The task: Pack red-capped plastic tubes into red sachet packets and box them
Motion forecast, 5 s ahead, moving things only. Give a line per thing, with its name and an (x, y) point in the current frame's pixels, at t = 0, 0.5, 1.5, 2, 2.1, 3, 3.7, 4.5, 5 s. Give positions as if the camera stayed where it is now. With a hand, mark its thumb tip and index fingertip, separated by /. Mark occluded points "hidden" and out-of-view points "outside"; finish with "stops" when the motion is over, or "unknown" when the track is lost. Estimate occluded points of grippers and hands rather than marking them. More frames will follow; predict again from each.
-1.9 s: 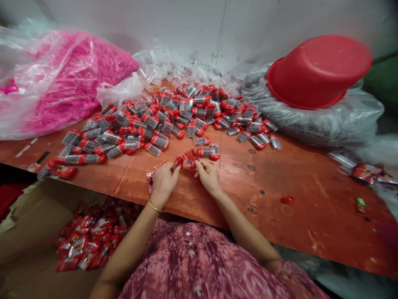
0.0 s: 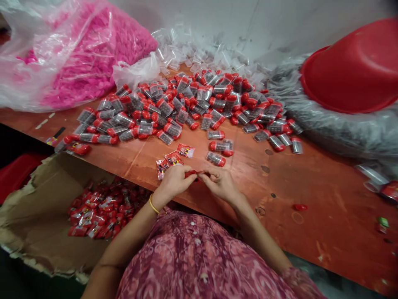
red printed sachet packet: (195, 173) (194, 165) (175, 158) (183, 158) (184, 159) (187, 164) (189, 164) (184, 169) (183, 170)
red-capped plastic tube: (216, 159) (216, 159) (214, 169) (211, 181) (207, 183) (204, 177) (203, 175) (199, 178) (199, 179)
left hand: (194, 175)/(193, 179) (199, 171)/(194, 174) (185, 160)/(181, 164) (187, 160)/(183, 165) (189, 161)/(185, 167) (194, 166)/(188, 175) (199, 169)/(193, 169) (189, 165)/(194, 165) (187, 165)/(187, 168)
right hand: (200, 174)/(194, 177) (203, 165)/(200, 173) (213, 173)/(223, 166) (214, 179)/(210, 178) (211, 182)/(207, 181) (206, 176)/(204, 176) (201, 177)/(198, 173) (198, 179)/(194, 177) (198, 180)/(193, 178)

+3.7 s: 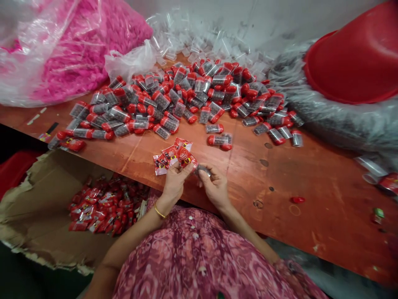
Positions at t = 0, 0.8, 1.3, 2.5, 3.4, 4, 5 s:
red printed sachet packet: (186, 159) (181, 163) (180, 165) (180, 165) (181, 168) (174, 162) (185, 156)
red-capped plastic tube: (200, 169) (196, 172) (196, 173) (199, 175) (200, 173) (203, 173) (213, 169)
left hand: (196, 164)/(191, 163) (186, 160)/(192, 160) (185, 160)/(184, 162) (185, 158)/(180, 161) (190, 162)/(186, 164) (180, 155)/(179, 160) (187, 155)/(182, 161)
right hand: (199, 171)/(196, 167) (195, 174)/(192, 172) (195, 174)/(191, 173) (198, 178)/(194, 175) (200, 176)/(195, 173) (204, 174)/(201, 172) (210, 169)/(211, 168)

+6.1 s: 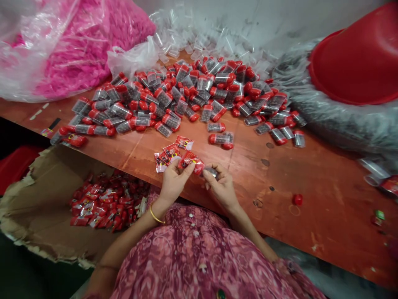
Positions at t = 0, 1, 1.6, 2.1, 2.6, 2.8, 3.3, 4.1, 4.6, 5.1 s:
red printed sachet packet: (189, 161) (188, 149) (186, 157) (174, 161) hidden hidden hidden hidden hidden hidden
red-capped plastic tube: (205, 170) (198, 163) (194, 164) (177, 165) hidden hidden hidden hidden hidden hidden
red printed sachet packet: (185, 143) (185, 143) (185, 143) (185, 143) (185, 143) (185, 143) (193, 140) (187, 151) (178, 150) (186, 156)
red-capped plastic tube: (220, 139) (220, 139) (220, 139) (220, 139) (213, 146) (209, 152) (209, 152) (211, 153) (210, 153) (205, 174)
left hand: (196, 163)/(193, 162) (195, 162)/(193, 159) (199, 164)/(197, 168) (187, 167)/(189, 171) (114, 183)/(110, 175) (177, 155)/(174, 147) (190, 144)/(191, 140) (192, 153)/(188, 155) (181, 146)/(178, 149) (187, 152)/(185, 155)
right hand: (203, 170)/(205, 170) (202, 166)/(201, 166) (198, 168)/(196, 168) (184, 170)/(189, 171) (206, 150)/(210, 145) (201, 156)/(209, 147) (196, 142)/(195, 142) (192, 156)/(192, 166) (211, 157)/(215, 148) (211, 169)/(207, 182)

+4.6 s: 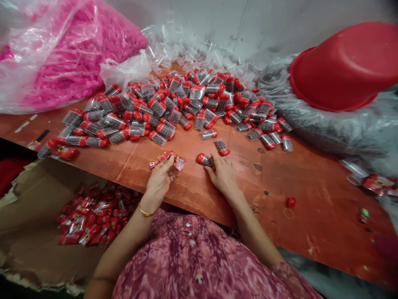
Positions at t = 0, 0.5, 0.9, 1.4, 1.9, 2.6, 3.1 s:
red printed sachet packet: (173, 160) (182, 168) (184, 174) (176, 161) (176, 158) (175, 172) hidden
red-capped plastic tube: (205, 160) (201, 183) (198, 180) (186, 172) (185, 171) (180, 174) hidden
left hand: (177, 155)/(174, 159) (183, 162)/(181, 165) (187, 168)/(182, 169) (186, 163)/(183, 162) (182, 163)/(186, 167) (187, 170)/(188, 171) (95, 209)/(87, 209)
right hand: (207, 165)/(210, 155) (207, 178)/(204, 191) (203, 174)/(204, 187) (193, 172)/(188, 170) (191, 175)/(193, 177) (180, 177)/(190, 181) (215, 151)/(219, 145)

